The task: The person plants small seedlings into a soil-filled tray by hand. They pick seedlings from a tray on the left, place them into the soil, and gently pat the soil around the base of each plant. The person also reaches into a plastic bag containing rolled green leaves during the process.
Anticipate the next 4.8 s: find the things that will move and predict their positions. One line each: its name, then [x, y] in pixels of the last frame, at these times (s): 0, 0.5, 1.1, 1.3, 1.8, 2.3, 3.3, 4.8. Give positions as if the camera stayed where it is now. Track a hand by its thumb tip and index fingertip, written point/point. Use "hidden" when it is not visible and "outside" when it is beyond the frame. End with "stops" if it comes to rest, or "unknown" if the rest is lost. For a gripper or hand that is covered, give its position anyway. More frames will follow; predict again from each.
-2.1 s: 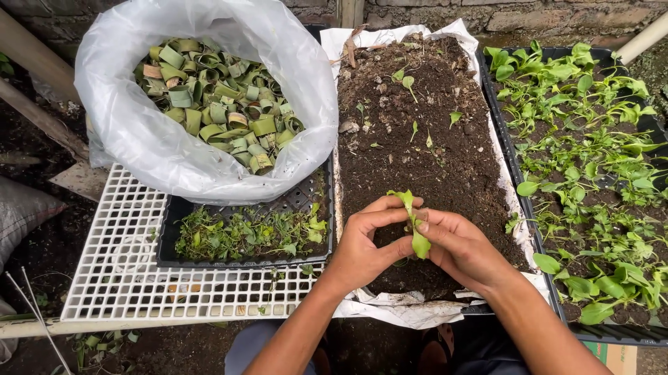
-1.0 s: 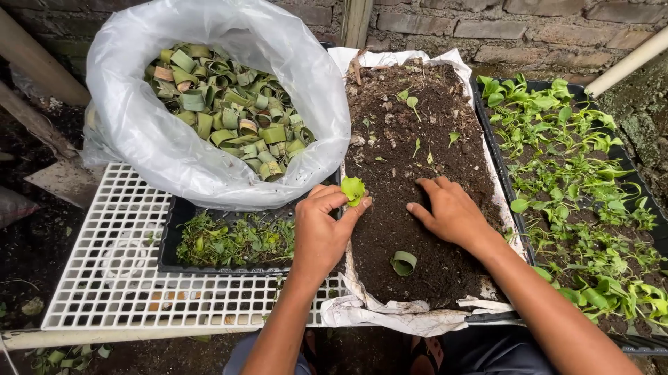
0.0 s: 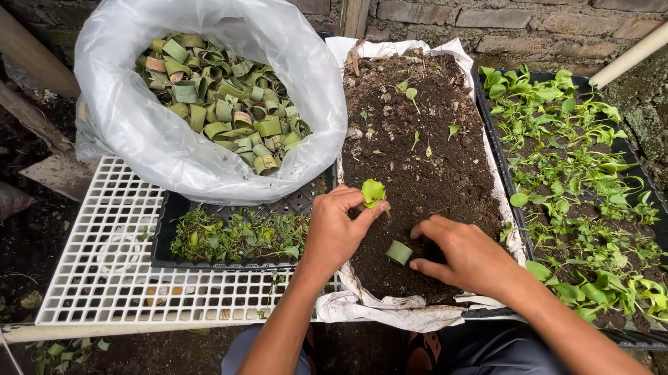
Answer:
seedling with bright yellow-green leaves: [373, 192] [366, 191] [373, 197] [391, 210] [390, 218] [392, 218] [390, 223] [390, 224]
rolled green leaf ring: [399, 252] [398, 242] [386, 238] [386, 238] [386, 238] [386, 238] hidden hidden
left hand: [383, 203]/[377, 216] [371, 203]/[366, 215] [378, 210]/[374, 219] [392, 220]/[386, 228] [388, 232]/[387, 223] [391, 235]/[390, 235] [389, 241]/[389, 243] [398, 231]/[379, 252]
right hand: [415, 257]/[415, 239] [397, 249]/[396, 232] [407, 213]/[404, 196] [407, 250]/[407, 237] [390, 279]/[401, 266] [424, 191]/[414, 196] [463, 200]/[443, 215] [412, 268]/[399, 246]

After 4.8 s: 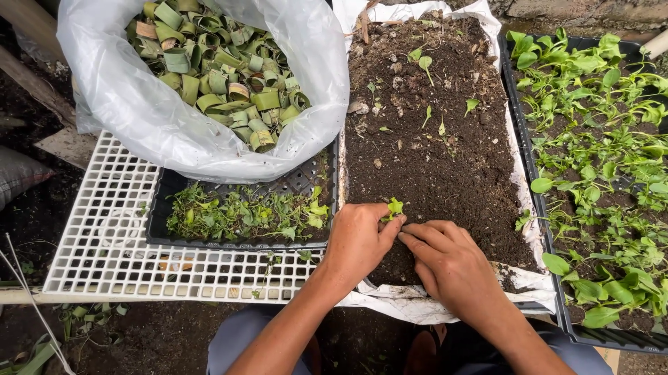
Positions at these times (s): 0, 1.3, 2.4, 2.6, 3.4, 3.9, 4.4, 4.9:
seedling with bright yellow-green leaves: [395, 208] [376, 195] [393, 202] [394, 202] [397, 208] [399, 209] [399, 211] [389, 203]
left hand: [403, 217]/[381, 238] [381, 212]/[381, 215] [394, 220]/[399, 215] [395, 218]/[398, 209] [393, 215]/[395, 212] [395, 217]/[396, 206] [391, 220]/[398, 211] [381, 215]/[388, 207]
right hand: [416, 256]/[402, 233] [407, 247]/[407, 215] [417, 224]/[404, 200] [432, 225]/[416, 202] [419, 261]/[397, 225] [422, 257]/[397, 222] [438, 244]/[408, 210] [406, 255]/[405, 230]

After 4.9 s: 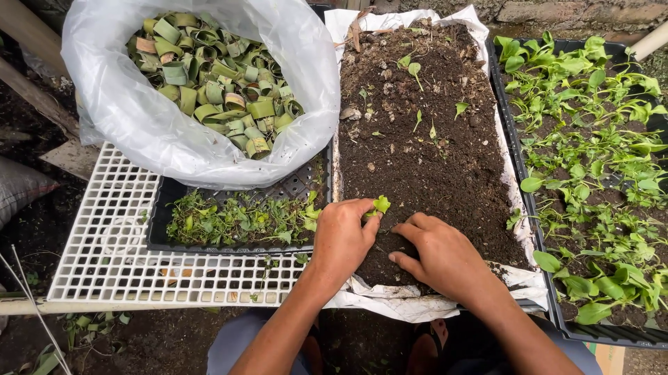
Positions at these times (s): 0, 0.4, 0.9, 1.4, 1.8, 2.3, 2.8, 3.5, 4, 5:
left hand: [373, 217]/[380, 209] [373, 218]/[380, 213] [373, 218]/[380, 212] [374, 211]/[378, 205] [376, 214]/[372, 196] [376, 220]/[383, 212] [377, 220]/[384, 214] [377, 216]/[380, 207] [377, 220]/[382, 210] [336, 205]/[342, 177]
right hand: [399, 255]/[397, 231] [401, 231]/[391, 219] [410, 221]/[399, 205] [395, 253]/[380, 213] [400, 254]/[382, 216] [413, 248]/[388, 214] [410, 250]/[385, 223] [410, 252]/[384, 221] [410, 243]/[393, 207] [388, 239]/[390, 211]

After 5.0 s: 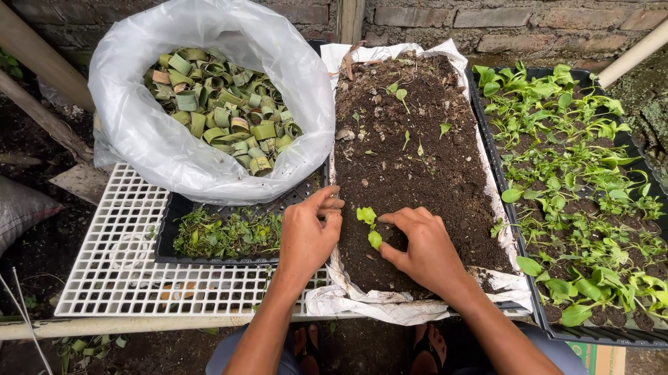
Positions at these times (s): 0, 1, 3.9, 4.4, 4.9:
seedling with bright yellow-green leaves: [369, 224] [583, 172] hidden hidden [571, 185]
left hand: [331, 215]/[336, 189] [352, 217]/[357, 196] [218, 60]/[221, 64] [223, 67]/[222, 74] [275, 74]/[311, 75]
right hand: [380, 247]/[381, 221] [577, 186]/[594, 177] unknown

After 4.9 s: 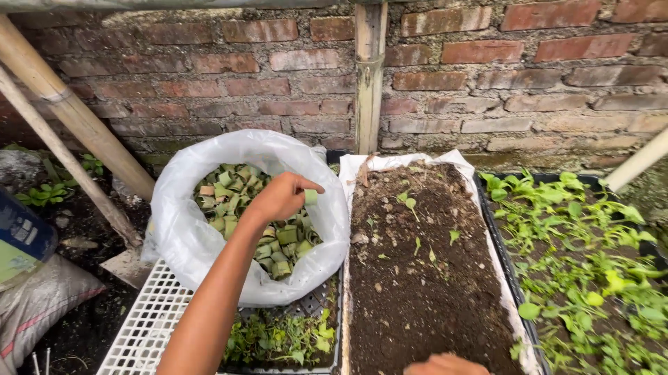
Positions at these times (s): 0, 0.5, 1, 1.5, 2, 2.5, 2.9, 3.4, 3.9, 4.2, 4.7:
rolled green leaf ring: [310, 197] outside outside [367, 373] [370, 374] outside outside stops
small thin green seedling: hidden hidden hidden hidden hidden [284, 320] [324, 335] [346, 356] [346, 345] [345, 335] [347, 335]
left hand: [294, 197]/[325, 195] [416, 367]/[422, 351] [366, 338]/[374, 318] [277, 316]/[285, 310] [297, 341]/[299, 347] [280, 320]/[288, 311] [329, 335]/[337, 329] [362, 363]/[368, 334] [358, 341]/[363, 338] [349, 333]/[354, 331] [351, 334]/[356, 333]
right hand: outside outside/[404, 356] outside/[383, 338] outside/[385, 335] [396, 368]/[393, 338] [396, 370]/[393, 345] [353, 356]/[349, 315] [370, 355]/[367, 338] [392, 348]/[387, 324] [455, 359]/[459, 333] [434, 330]/[423, 318]

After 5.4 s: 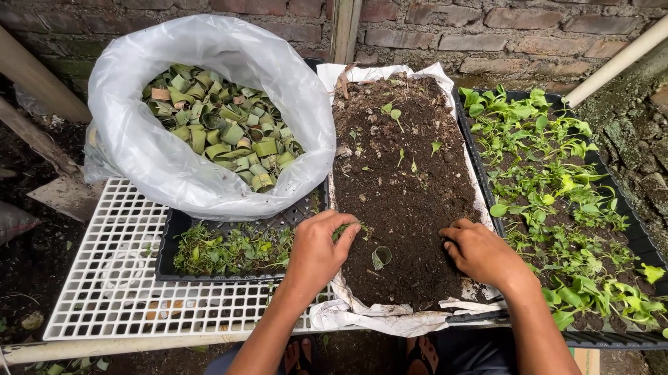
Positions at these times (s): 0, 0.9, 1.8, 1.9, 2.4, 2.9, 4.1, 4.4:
small thin green seedling: [351, 228] [375, 243] [367, 230] stops
left hand: [353, 228]/[357, 225] [375, 241]/[374, 239] [361, 233]/[364, 233] [362, 233]/[364, 233] [362, 234]/[364, 233] [360, 235]/[363, 232] [364, 235]/[363, 232] [365, 233]/[366, 232]
right hand: [445, 244]/[442, 236] [388, 276]/[400, 270] [394, 284]/[394, 277] [393, 285]/[393, 280] [418, 275]/[416, 264] [422, 221]/[422, 189] [440, 246]/[434, 222] [424, 227]/[415, 215]

